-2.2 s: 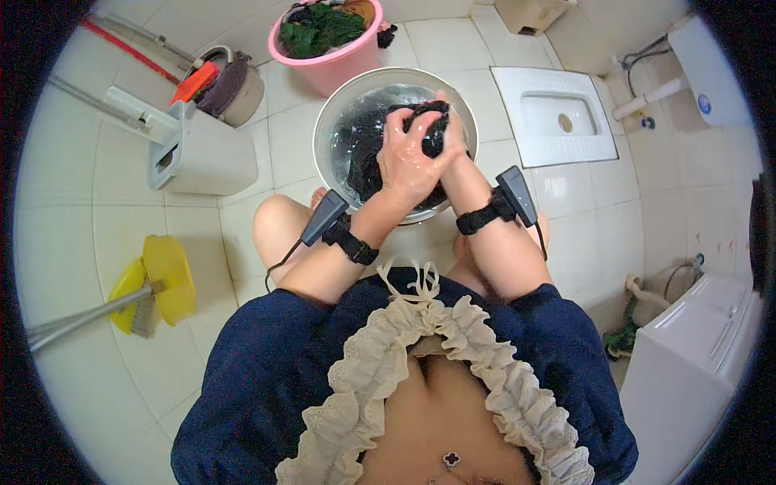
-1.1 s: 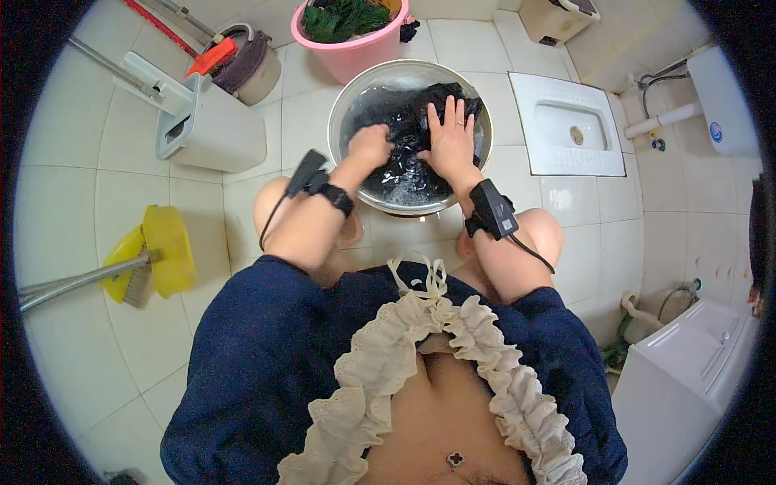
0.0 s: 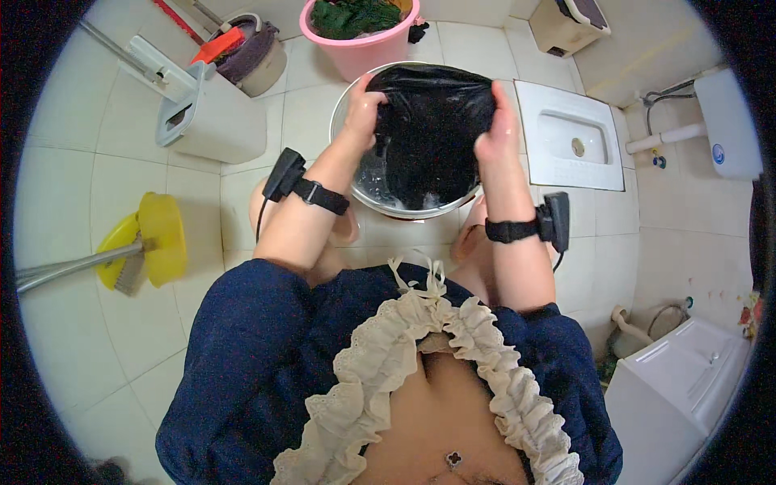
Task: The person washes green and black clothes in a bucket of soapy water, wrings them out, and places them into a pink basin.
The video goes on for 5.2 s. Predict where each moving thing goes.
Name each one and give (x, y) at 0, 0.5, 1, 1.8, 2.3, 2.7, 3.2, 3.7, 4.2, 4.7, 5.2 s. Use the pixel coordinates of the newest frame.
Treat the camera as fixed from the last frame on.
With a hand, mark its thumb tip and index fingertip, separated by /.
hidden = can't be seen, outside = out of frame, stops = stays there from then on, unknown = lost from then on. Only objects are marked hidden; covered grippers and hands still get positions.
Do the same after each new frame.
wet black garment: (433, 131) (430, 159) (403, 136) (436, 118) (401, 121) (438, 135) (446, 140) (427, 150) (401, 130) (452, 132) (409, 120)
left hand: (390, 104)/(393, 79) (466, 116)/(454, 113) (399, 75)/(376, 67) (326, 102)/(335, 88) (372, 56)/(384, 39) (386, 133)/(392, 100) (463, 139)/(466, 95) (426, 92)/(416, 95) (353, 77)/(342, 76) (410, 139)/(406, 96) (480, 134)/(472, 109)
right hand: (492, 81)/(473, 78) (463, 96)/(448, 98) (430, 106)/(455, 90) (550, 85)/(537, 79) (406, 136)/(428, 79) (485, 99)/(479, 94) (476, 91)/(460, 92) (439, 101)/(425, 103) (414, 160)/(433, 138) (504, 95)/(495, 83) (475, 89)/(453, 93)

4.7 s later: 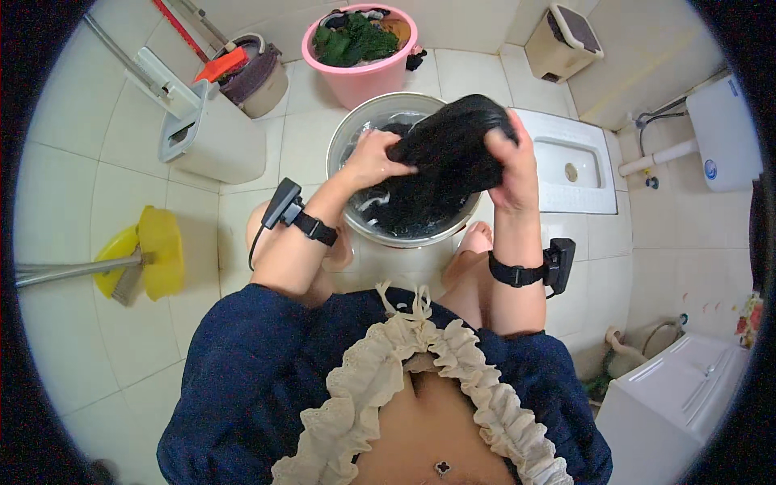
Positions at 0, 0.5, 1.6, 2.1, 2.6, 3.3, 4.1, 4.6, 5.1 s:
wet black garment: (443, 164) (401, 151) (418, 172) (412, 175) (424, 164) (420, 178) (410, 178) (402, 162) (412, 174)
left hand: (403, 169)/(400, 127) (469, 166)/(462, 142) (387, 217)/(404, 163) (397, 219)/(378, 186) (383, 160)/(383, 131) (442, 168)/(432, 155) (418, 162)/(408, 125) (361, 110)/(363, 100) (446, 142)/(437, 148)
right hand: (491, 129)/(483, 117) (467, 121)/(444, 125) (418, 224)/(424, 198) (432, 185)/(428, 180) (485, 136)/(478, 98) (440, 133)/(421, 134) (410, 139)/(436, 110) (428, 132)/(430, 114) (433, 123)/(420, 132)

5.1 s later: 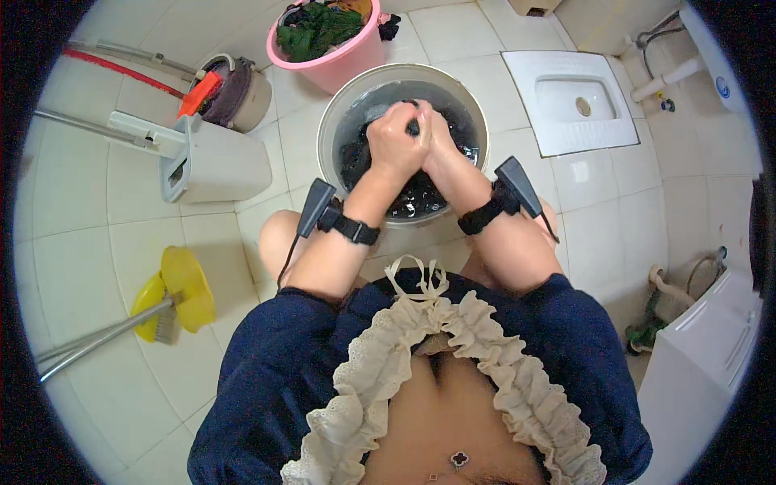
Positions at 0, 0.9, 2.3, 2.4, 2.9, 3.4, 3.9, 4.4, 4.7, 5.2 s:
wet black garment: (403, 152) (389, 149) (392, 163) (392, 163) (411, 154) (405, 163) (422, 143) (393, 143) (412, 138) (412, 175)
left hand: (426, 110)/(419, 118) (389, 105)/(386, 93) (368, 145)/(345, 125) (376, 154)/(352, 126) (402, 202)/(403, 149) (394, 208)/(383, 177) (404, 152)/(399, 136) (363, 116)/(363, 83) (382, 114)/(367, 78) (426, 112)/(417, 124)
right hand: (412, 92)/(400, 104) (399, 95)/(381, 81) (386, 129)/(407, 103) (392, 128)/(412, 97) (410, 163)/(428, 124) (407, 129)/(411, 124) (453, 72)/(448, 66) (420, 106)/(417, 103) (441, 82)/(431, 80) (421, 102)/(408, 108)

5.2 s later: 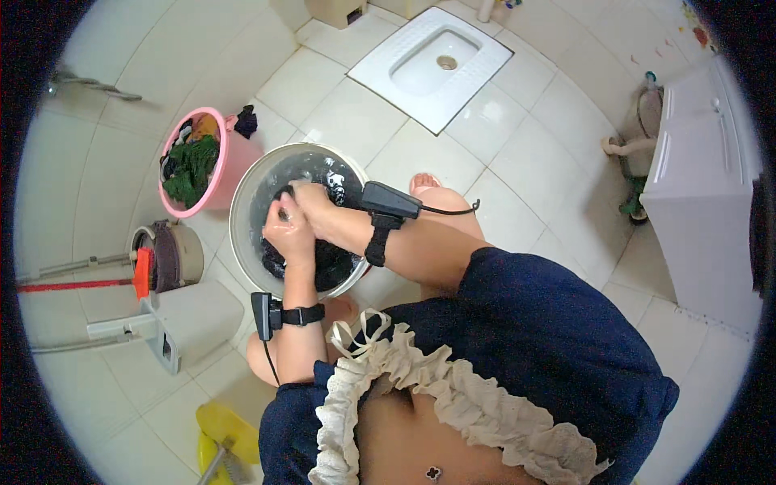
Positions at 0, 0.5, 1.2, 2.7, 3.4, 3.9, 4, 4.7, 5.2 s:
wet black garment: (318, 245) (300, 247) (272, 234) (273, 241) (279, 241) (306, 234) (295, 238) (266, 239) (283, 246)
left hand: (286, 196)/(290, 207) (277, 226)/(263, 203) (217, 249)/(198, 225) (229, 226)/(209, 201) (303, 206)/(278, 196) (259, 190)/(266, 199) (255, 198)/(255, 201) (183, 227)/(190, 211) (308, 185)/(296, 189)
right hand: (287, 182)/(283, 194) (246, 197)/(258, 181) (246, 180)/(251, 162) (272, 239)/(271, 199) (273, 170)/(268, 184) (277, 191)/(276, 203) (267, 189)/(273, 204) (261, 199)/(263, 190) (270, 176)/(266, 191)

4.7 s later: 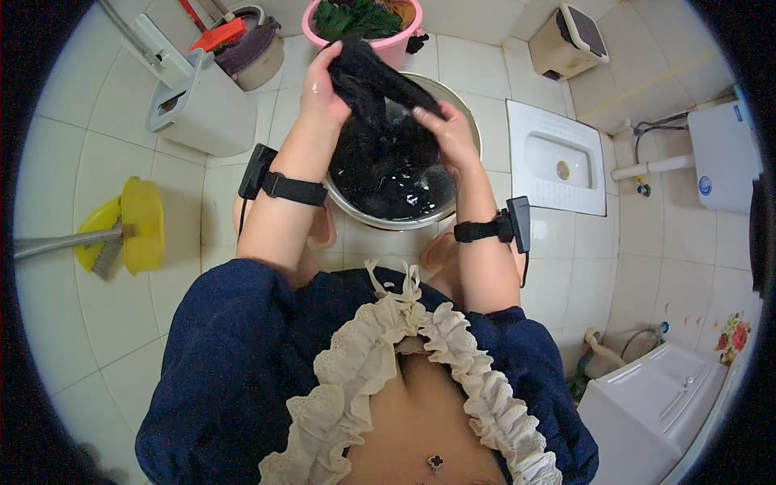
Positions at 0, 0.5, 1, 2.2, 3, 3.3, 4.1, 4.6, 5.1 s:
wet black garment: (382, 133) (384, 153) (397, 163) (385, 160) (401, 163) (392, 150) (410, 126) (424, 127) (383, 73)
left hand: (342, 44)/(362, 44) (464, 144)/(451, 136) (404, 92)/(397, 84) (437, 117)/(426, 126) (396, 215)/(386, 148) (402, 208)/(392, 167) (371, 139)/(362, 123) (368, 101)/(371, 90) outside
right hand: (418, 108)/(418, 103) (438, 104)/(417, 107) (428, 109)/(412, 116) (432, 115)/(416, 117) (400, 131)/(453, 128) (401, 138)/(438, 136) (481, 99)/(461, 78) (539, 99)/(519, 72) outside

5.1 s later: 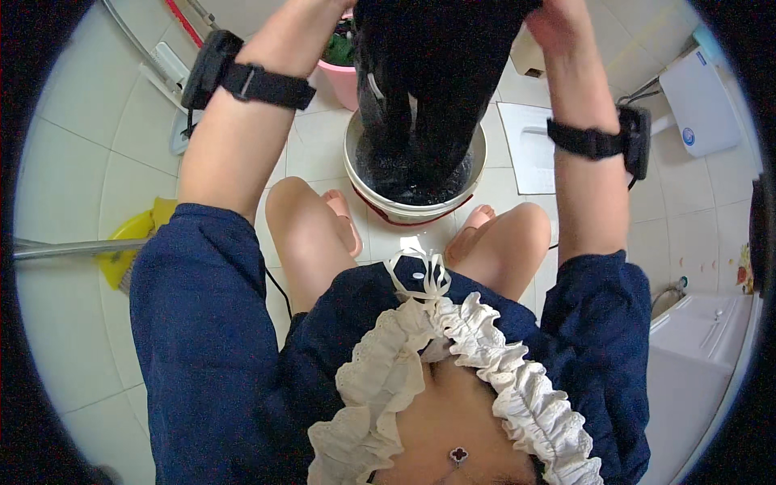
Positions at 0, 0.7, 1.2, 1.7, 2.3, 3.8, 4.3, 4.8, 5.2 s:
wet black garment: (424, 73) (420, 118) (418, 158) (421, 164) (424, 170) (387, 91) (423, 146) (416, 161) (409, 166)
left hand: outside (382, 100)/(374, 72) (405, 187)/(397, 128) (404, 192)/(406, 154) (382, 167)/(389, 142) outside (409, 171)/(392, 105) (411, 211)/(400, 166) (401, 210)/(399, 173)
right hand: outside (449, 93)/(464, 65) (420, 199)/(441, 140) (435, 208)/(431, 166) (459, 165)/(464, 147) outside (449, 110)/(489, 92) (432, 160)/(457, 129) (430, 155)/(458, 136)

